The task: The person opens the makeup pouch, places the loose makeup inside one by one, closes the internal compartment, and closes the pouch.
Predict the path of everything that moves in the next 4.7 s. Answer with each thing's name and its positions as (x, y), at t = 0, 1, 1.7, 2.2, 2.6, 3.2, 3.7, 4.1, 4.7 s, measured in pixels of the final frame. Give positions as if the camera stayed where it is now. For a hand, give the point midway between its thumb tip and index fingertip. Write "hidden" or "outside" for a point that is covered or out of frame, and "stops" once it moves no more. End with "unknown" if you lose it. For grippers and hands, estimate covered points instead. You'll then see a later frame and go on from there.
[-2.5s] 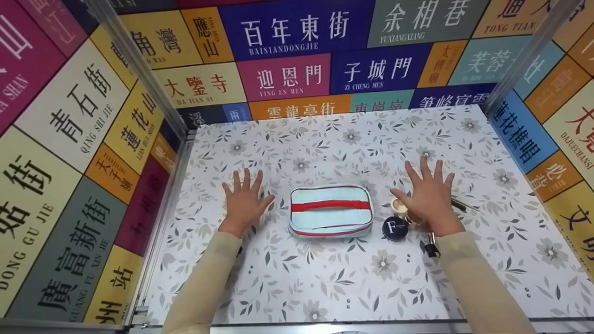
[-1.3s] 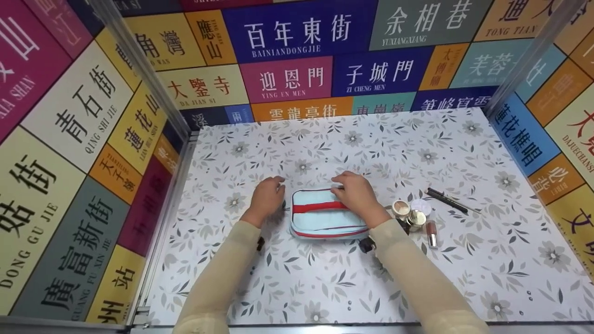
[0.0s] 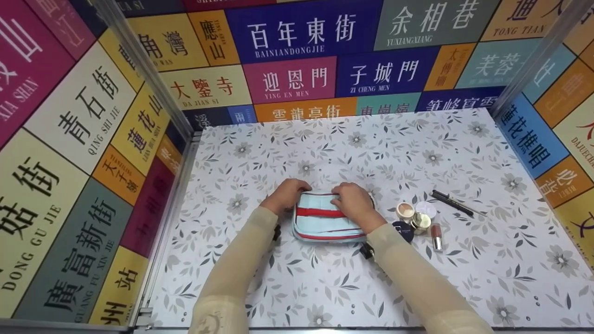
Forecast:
left hand: (313, 187) (301, 193) (297, 198) (296, 201) (295, 205) (293, 211) (295, 218) (295, 225) (296, 231)

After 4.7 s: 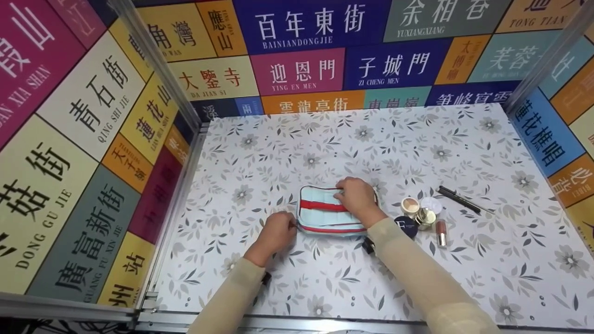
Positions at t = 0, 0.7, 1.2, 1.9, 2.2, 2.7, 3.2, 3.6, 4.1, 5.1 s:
left hand: (300, 223) (310, 233) (316, 234) (324, 236) (329, 237) (335, 237) (344, 237) (349, 236) (351, 237) (331, 187)

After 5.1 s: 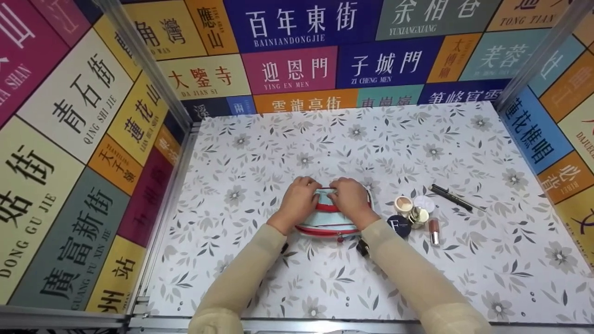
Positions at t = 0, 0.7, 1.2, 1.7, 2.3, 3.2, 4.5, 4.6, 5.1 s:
left hand: (325, 187) (329, 186) (328, 190) (329, 188) (330, 190) (340, 185) stops
right hand: (334, 186) (336, 186) (336, 186) (338, 199) (339, 214) (347, 232) (364, 230) (366, 230) (372, 227)

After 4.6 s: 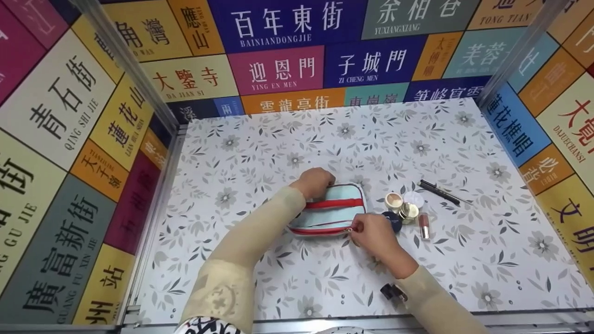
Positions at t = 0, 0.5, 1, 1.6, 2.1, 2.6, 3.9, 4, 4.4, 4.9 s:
right hand: (358, 227) (364, 224) (366, 223) (373, 220) (377, 215) (378, 208) (376, 194) (375, 193) (372, 189) (370, 180)

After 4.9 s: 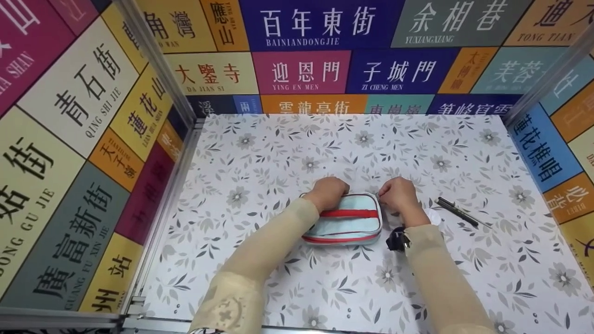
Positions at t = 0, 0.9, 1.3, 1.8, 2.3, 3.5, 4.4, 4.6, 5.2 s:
left hand: (348, 192) (351, 192) (349, 193) (347, 194) (348, 194) (341, 194) (314, 219) stops
right hand: (386, 192) (379, 188) (375, 188) (369, 185) (367, 184) (375, 203) (374, 219) stops

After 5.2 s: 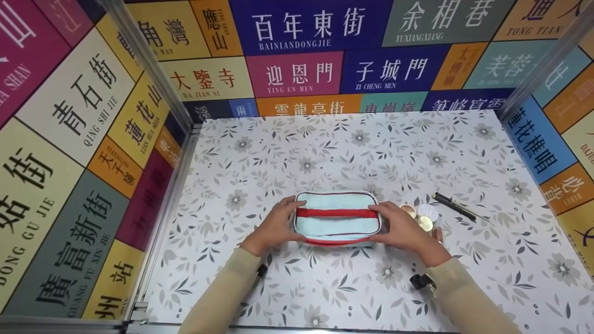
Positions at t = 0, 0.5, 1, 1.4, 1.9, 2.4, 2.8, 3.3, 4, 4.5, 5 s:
light blue makeup pouch with red handle and lining: (336, 217) (336, 219) (336, 208) (335, 199) (335, 200) (334, 205) stops
left hand: (312, 215) (312, 208) (311, 176) (305, 159) (306, 168) (306, 173) (304, 171) (312, 163) (317, 166) stops
right hand: (374, 217) (375, 205) (382, 179) (377, 191) (376, 205) (376, 210) (377, 209) (401, 199) (467, 196) (471, 203) (468, 205)

